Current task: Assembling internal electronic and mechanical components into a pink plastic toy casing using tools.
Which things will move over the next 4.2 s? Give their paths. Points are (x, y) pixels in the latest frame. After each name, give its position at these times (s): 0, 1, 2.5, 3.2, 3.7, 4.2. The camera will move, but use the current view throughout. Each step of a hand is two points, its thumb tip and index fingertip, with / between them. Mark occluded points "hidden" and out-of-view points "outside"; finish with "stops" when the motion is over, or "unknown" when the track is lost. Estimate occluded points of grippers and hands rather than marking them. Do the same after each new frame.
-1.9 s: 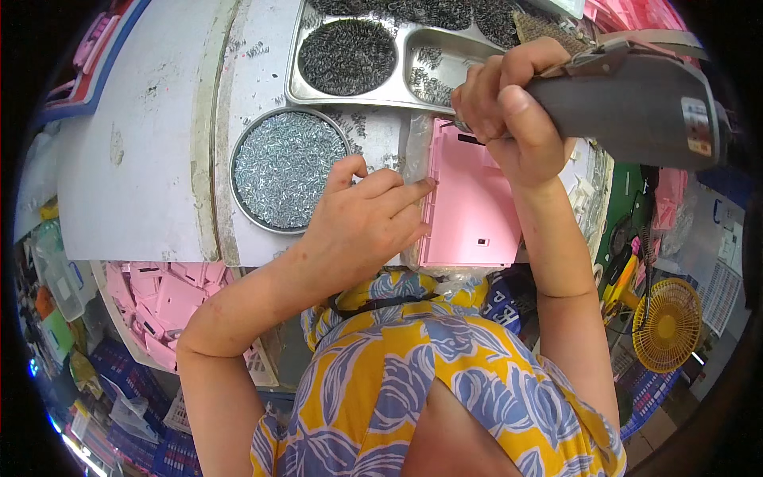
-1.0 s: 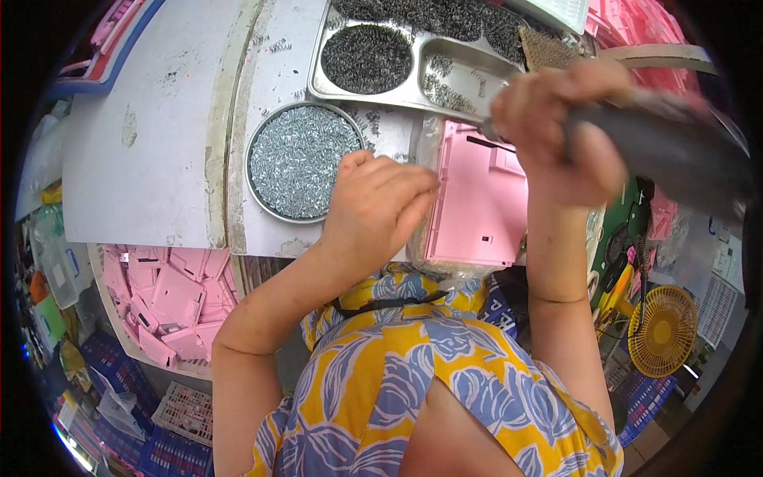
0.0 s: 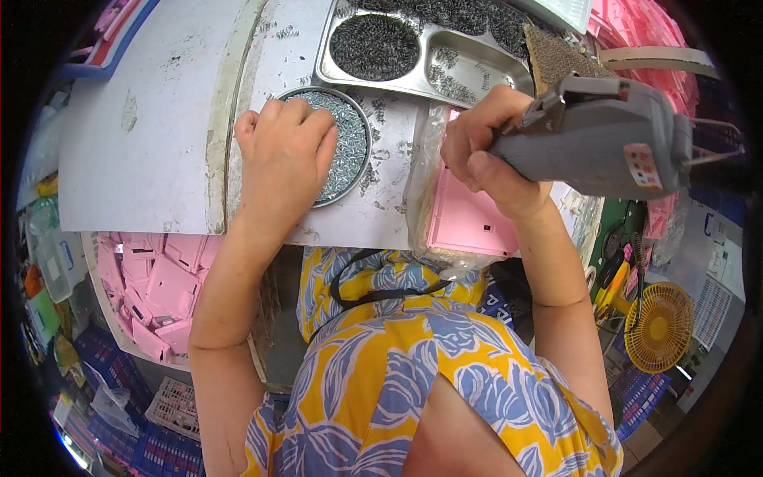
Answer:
grey electric screwdriver: (584, 141) (587, 293) (617, 307) (688, 292) (658, 205) (678, 145)
closed pink toy casing: (472, 200) (472, 200) (506, 210) (517, 255) hidden hidden
left hand: (333, 132)/(323, 133) (415, 262)/(405, 255) (512, 162)/(513, 141) (526, 194)/(549, 169) (153, 327)/(142, 329) (148, 23)/(132, 22)
right hand: (460, 162)/(479, 142) (524, 309)/(516, 260) (562, 308)/(566, 287) (706, 270)/(707, 240) (672, 201)/(660, 161) (638, 154)/(661, 128)

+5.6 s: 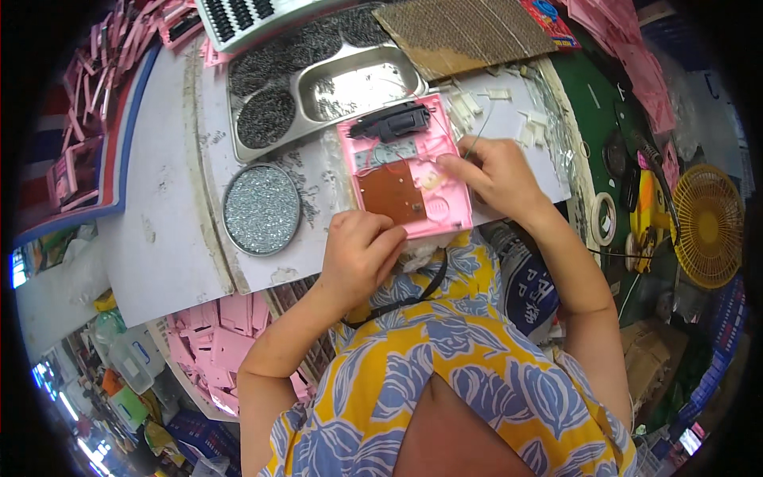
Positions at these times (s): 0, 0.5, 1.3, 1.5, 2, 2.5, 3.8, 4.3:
open pink toy casing with circuit board: (404, 167) (403, 175) (404, 170) (406, 171) (404, 171) (408, 175) (419, 185) (404, 176)
left hand: (400, 246)/(403, 234) (401, 247)/(400, 239) (439, 202)/(426, 191) (444, 206)/(432, 184) (423, 266)/(429, 250) (389, 281)/(384, 277) (394, 260)/(388, 248) (385, 255)/(383, 240)
right hand: (443, 160)/(457, 164) (444, 143)/(458, 140) (448, 155)/(465, 150) (462, 170)/(469, 166) (449, 254)/(439, 226) (392, 253)/(393, 241) outside (447, 214)/(448, 202)

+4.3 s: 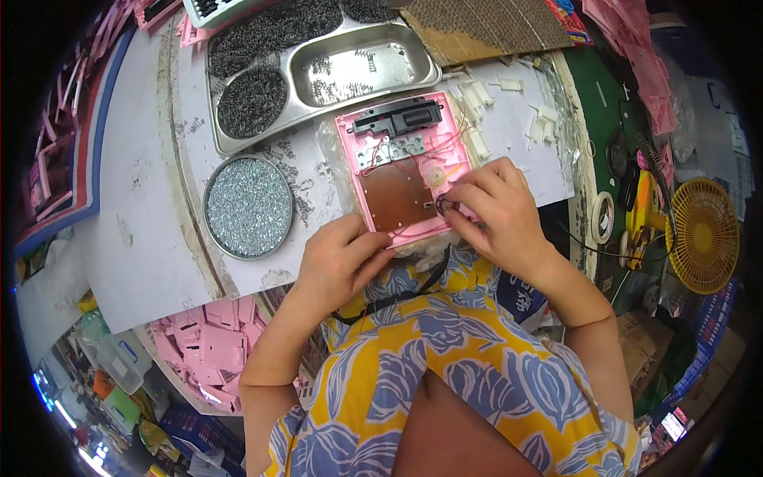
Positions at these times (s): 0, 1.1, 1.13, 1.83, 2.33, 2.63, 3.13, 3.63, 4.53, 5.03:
white plastic latch piece: hidden hidden hidden (453, 208) (475, 242) (544, 177) (458, 176) (445, 173) (449, 174) (451, 175)
small metal coil spring: hidden hidden hidden (423, 210) (453, 250) (516, 170) (438, 179) hidden hidden (431, 180)
left hand: (387, 255)/(385, 240) (348, 53)/(348, 46) (351, 53)/(350, 46) (408, 208)/(432, 203) (442, 230)/(450, 234) (435, 188)/(426, 185) (424, 225)/(429, 209) (425, 217)/(430, 199) (487, 178)/(481, 170) (468, 40)/(459, 31)
right hand: (455, 213)/(457, 201) (514, 95)/(524, 97) (518, 98)/(527, 99) (473, 226)/(468, 200) (494, 247)/(490, 222) (540, 193)/(536, 159) (472, 185)/(467, 166) (452, 188)/(448, 172) (503, 195)/(497, 175) (560, 169)/(537, 130)

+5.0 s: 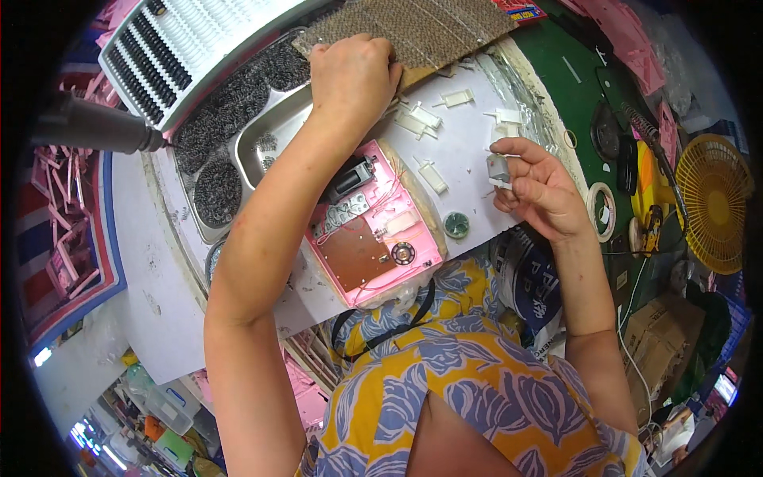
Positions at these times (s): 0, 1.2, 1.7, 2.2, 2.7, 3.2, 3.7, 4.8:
small silver motor: (498, 169) (438, 264) (417, 268) (414, 279) (408, 285) (445, 230) (390, 189) hidden
left hand: (395, 65)/(384, 58) (409, 290)/(397, 262) (409, 291)/(391, 256) (395, 289)/(381, 279) (394, 293)/(389, 288) (391, 207)/(383, 202) (333, 233)/(326, 229) (363, 251)/(358, 246)
right hand: (516, 185)/(486, 144) (449, 279)/(428, 228) (428, 287)/(402, 241) (423, 293)/(410, 260) (426, 293)/(411, 283) (458, 237)/(453, 220) (402, 194)/(393, 176) (384, 210)/(383, 201)

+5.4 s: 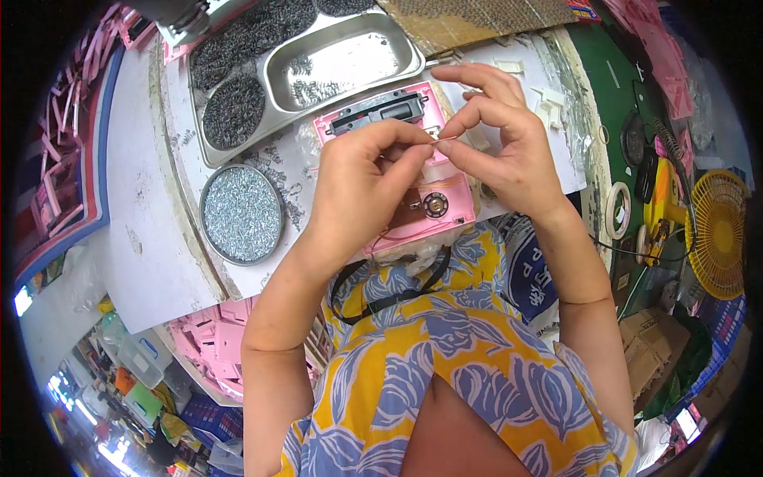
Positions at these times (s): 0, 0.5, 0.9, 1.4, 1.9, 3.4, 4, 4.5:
black soldering iron: hidden hidden hidden (548, 200) (539, 194) (534, 186) (528, 187) (545, 188)
left hand: (423, 152)/(429, 144) (401, 157)/(403, 153) (413, 155)/(408, 150) (423, 151)/(417, 143) (421, 150)/(416, 142) (427, 143)/(421, 136) stops
right hand: (448, 148)/(449, 138) (640, 158)/(639, 155) (690, 201)/(688, 208) (533, 199)/(544, 175) (516, 191)/(527, 170) (508, 184)/(520, 162) (503, 185)/(515, 164) (525, 187)/(540, 166)

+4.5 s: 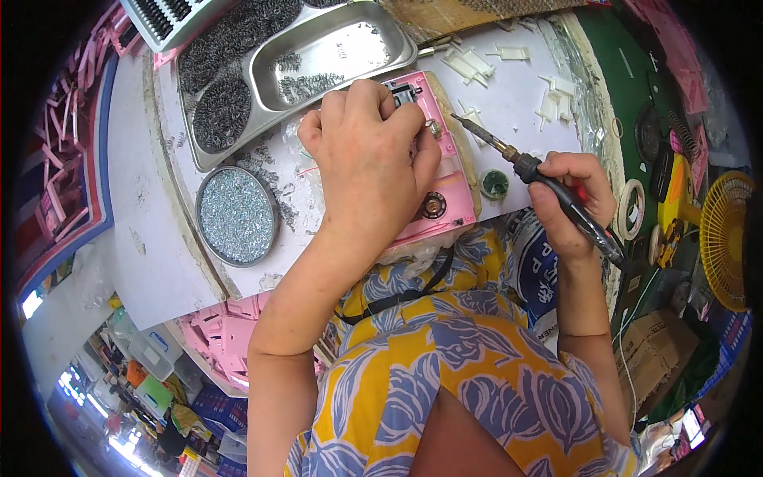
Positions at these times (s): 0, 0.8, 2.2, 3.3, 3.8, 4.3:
black soldering iron: (551, 187) (464, 116) (529, 119) (495, 169) (504, 171) (498, 165)
left hand: (423, 138)/(412, 133) (383, 145)/(379, 139) (378, 149)/(365, 145) (375, 139)/(363, 144) (372, 135)/(358, 134) (374, 136)/(361, 134)
right hand: (529, 187)/(545, 163) (428, 146)/(424, 73) (494, 137)/(504, 82) (481, 175)/(473, 150) (488, 175)/(481, 153) (480, 170)/(470, 149)

